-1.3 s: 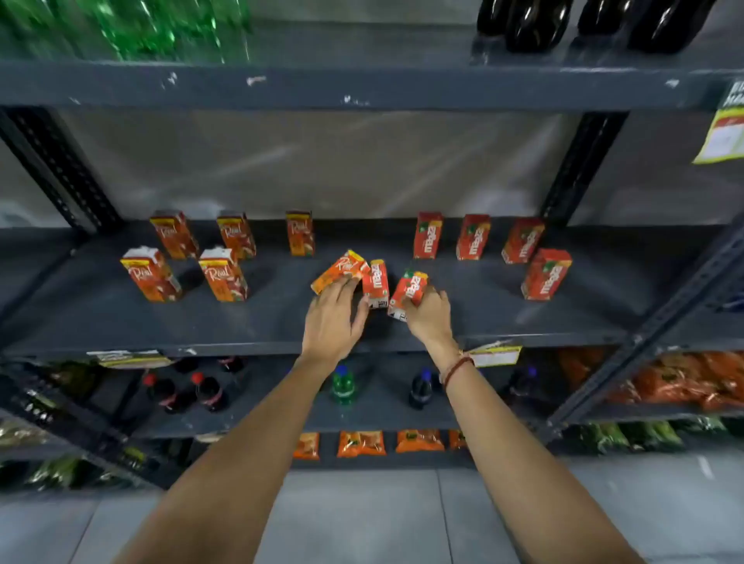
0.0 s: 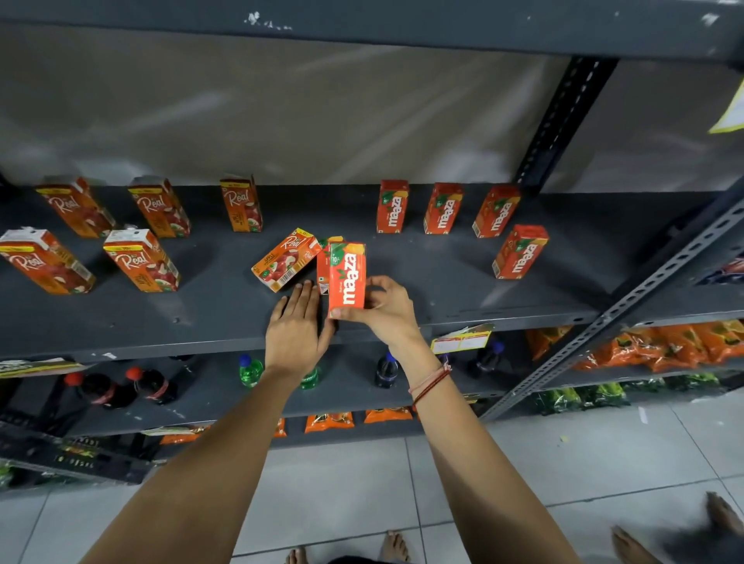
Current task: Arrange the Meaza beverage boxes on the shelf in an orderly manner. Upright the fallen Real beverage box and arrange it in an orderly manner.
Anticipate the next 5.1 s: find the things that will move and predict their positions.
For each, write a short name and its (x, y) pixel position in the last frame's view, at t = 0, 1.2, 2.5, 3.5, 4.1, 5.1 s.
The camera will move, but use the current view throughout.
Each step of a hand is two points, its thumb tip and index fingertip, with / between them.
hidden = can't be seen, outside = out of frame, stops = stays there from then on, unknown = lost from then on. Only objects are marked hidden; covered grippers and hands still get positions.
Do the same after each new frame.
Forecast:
red Maaza juice box: (348, 277) (466, 251) stops
red Maaza juice box: (324, 266) (324, 266) (354, 256) (409, 250) stops
orange Real juice box: (286, 259) (286, 259) (286, 259) (286, 259) (286, 259) (244, 255)
left hand: (330, 314)/(311, 296) (330, 311)/(312, 295) (326, 314)/(310, 297) (326, 313)/(310, 297) (328, 315)/(315, 299) (227, 313)/(219, 299)
right hand: (332, 311)/(362, 285) (427, 280)/(441, 277) (336, 293)/(360, 275) (394, 280)/(413, 254) (400, 284)/(414, 275) (232, 277)/(276, 270)

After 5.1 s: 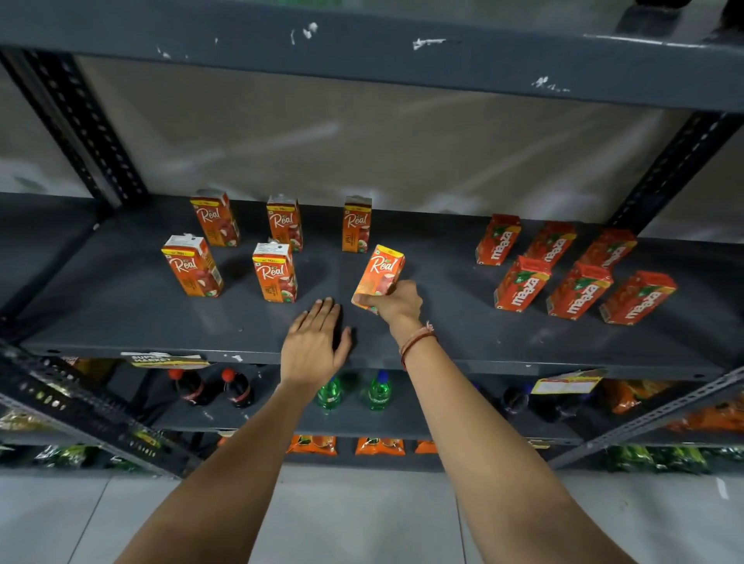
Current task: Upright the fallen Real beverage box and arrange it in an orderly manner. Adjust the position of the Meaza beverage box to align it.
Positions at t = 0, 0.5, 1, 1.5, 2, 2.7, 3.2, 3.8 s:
orange Real juice box: (379, 277) (372, 285) (367, 275) (358, 275) stops
left hand: (345, 329)/(331, 314) (346, 330)/(330, 315) (346, 329)/(332, 314) (345, 330)/(332, 315) (345, 329)/(331, 311) (527, 314)/(486, 281) (530, 307)/(499, 298) (528, 316)/(492, 296)
right hand: (351, 295)/(385, 291) (351, 315)/(383, 290) (353, 300)/(372, 273) (348, 302)/(362, 276) (343, 305)/(358, 280) (548, 314)/(591, 306) (542, 309)/(564, 299) (542, 313)/(568, 303)

